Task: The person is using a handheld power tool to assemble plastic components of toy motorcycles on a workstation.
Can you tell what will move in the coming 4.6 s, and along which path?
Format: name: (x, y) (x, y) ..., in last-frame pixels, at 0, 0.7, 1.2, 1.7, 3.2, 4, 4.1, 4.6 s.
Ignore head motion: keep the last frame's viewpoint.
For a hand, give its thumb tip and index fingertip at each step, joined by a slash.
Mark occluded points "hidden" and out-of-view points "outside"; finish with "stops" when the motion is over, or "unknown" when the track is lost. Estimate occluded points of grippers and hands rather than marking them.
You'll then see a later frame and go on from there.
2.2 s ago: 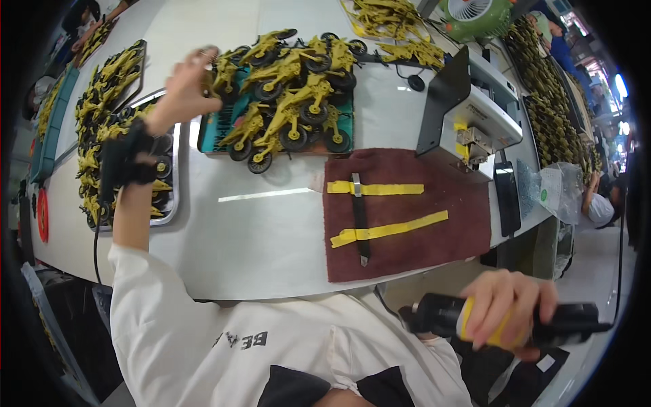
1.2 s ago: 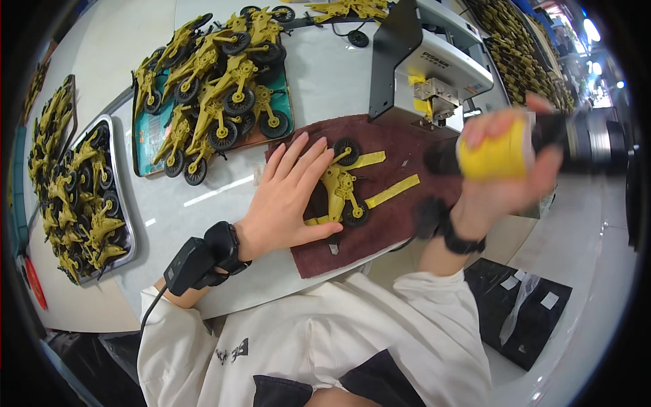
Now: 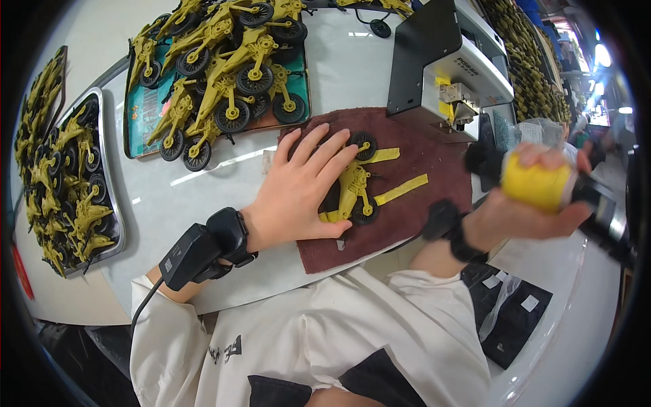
black electric screwdriver with yellow grip: (544, 185) (484, 187) (458, 170) (429, 131) (459, 104) (541, 114) (523, 172) (464, 219)
left hand: (344, 222)/(355, 150) (345, 218)/(352, 141) (344, 218)/(349, 138) (344, 218)/(348, 138) (344, 217)/(353, 143) (342, 216)/(357, 145) (341, 210)/(351, 137) (343, 213)/(355, 139)
right hand: (591, 218)/(578, 144) (542, 245)/(504, 106) (491, 224)/(476, 99) (445, 150)/(430, 75) (477, 92)/(463, 59) (577, 108)/(558, 86) (563, 191)/(531, 117) (489, 273)/(482, 167)

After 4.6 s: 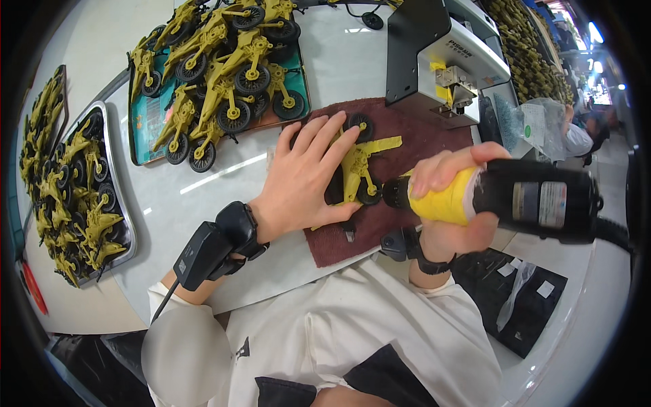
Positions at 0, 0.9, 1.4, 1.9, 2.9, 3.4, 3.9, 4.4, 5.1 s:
black electric screwdriver with yellow grip: (468, 196) (522, 88) (492, 182) (490, 184) (485, 178) (490, 181) (485, 194) (454, 209) (428, 207)
left hand: (350, 204)/(355, 129) (353, 208)/(353, 129) (355, 205)/(356, 142) (349, 196)/(345, 182) (345, 189)/(343, 181) (346, 191)/(344, 182) (354, 207)/(361, 160) (346, 207)/(361, 142) (343, 201)/(353, 136)
right hand: (498, 250)/(481, 143) (560, 81)/(547, 63) (553, 214)/(514, 115) (555, 227)/(513, 113) (550, 209)/(503, 113) (552, 216)/(510, 122) (545, 236)/(507, 127) (479, 264)/(455, 133) (421, 268)/(421, 158)

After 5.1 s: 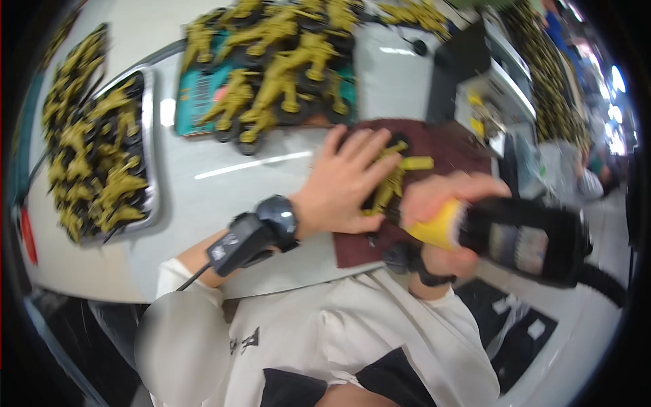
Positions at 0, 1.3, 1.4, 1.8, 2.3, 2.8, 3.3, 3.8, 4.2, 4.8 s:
black electric screwdriver with yellow grip: (466, 226) outside outside (468, 392) (483, 384) (482, 384) (482, 376) (515, 362) (539, 343) (550, 269)
yellow toy motorcycle: (388, 178) (62, 203) hidden hidden hidden hidden hidden hidden hidden hidden
yellow toy motorcycle: (230, 102) (230, 102) (230, 102) (230, 102) (234, 106) (199, 92) (379, 186) (392, 190) stops
left hand: (376, 214)/(397, 157) (78, 191)/(41, 188) (116, 175)/(69, 137) (223, 144)/(248, 80) (210, 139)/(233, 85) (189, 128)/(205, 88) (373, 238)/(406, 202) (393, 229)/(407, 160) (389, 234)/(404, 161) (388, 232)/(403, 160)
right hand: (454, 275)/(464, 186) (551, 383)/(534, 388) (548, 381)/(535, 391) (559, 360)/(549, 356) (562, 358)/(550, 356) (560, 359)/(548, 354) (559, 357)/(547, 352) (554, 360)/(543, 353) (561, 353)/(553, 350) (579, 301)/(586, 259)

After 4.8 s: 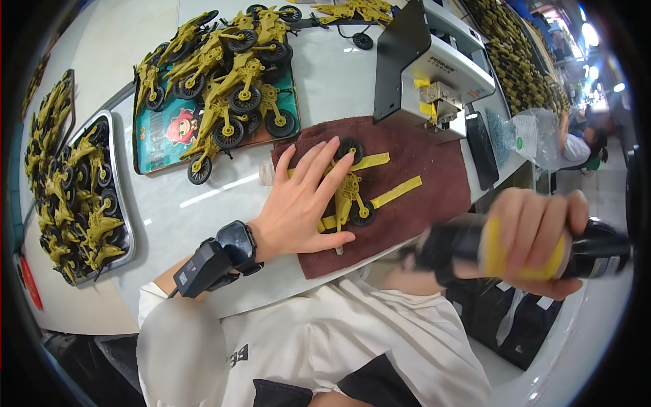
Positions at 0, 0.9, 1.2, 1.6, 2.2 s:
black electric screwdriver with yellow grip: (529, 249) (464, 174) (452, 176) (435, 160) (497, 173)
left hand: (349, 231)/(349, 155) (347, 227)/(341, 151) (342, 225)/(345, 155) stops
right hand: (574, 281)/(575, 230) (543, 247)/(483, 105) (526, 229)/(462, 107) (480, 191)/(437, 91) (548, 221)/(516, 120)

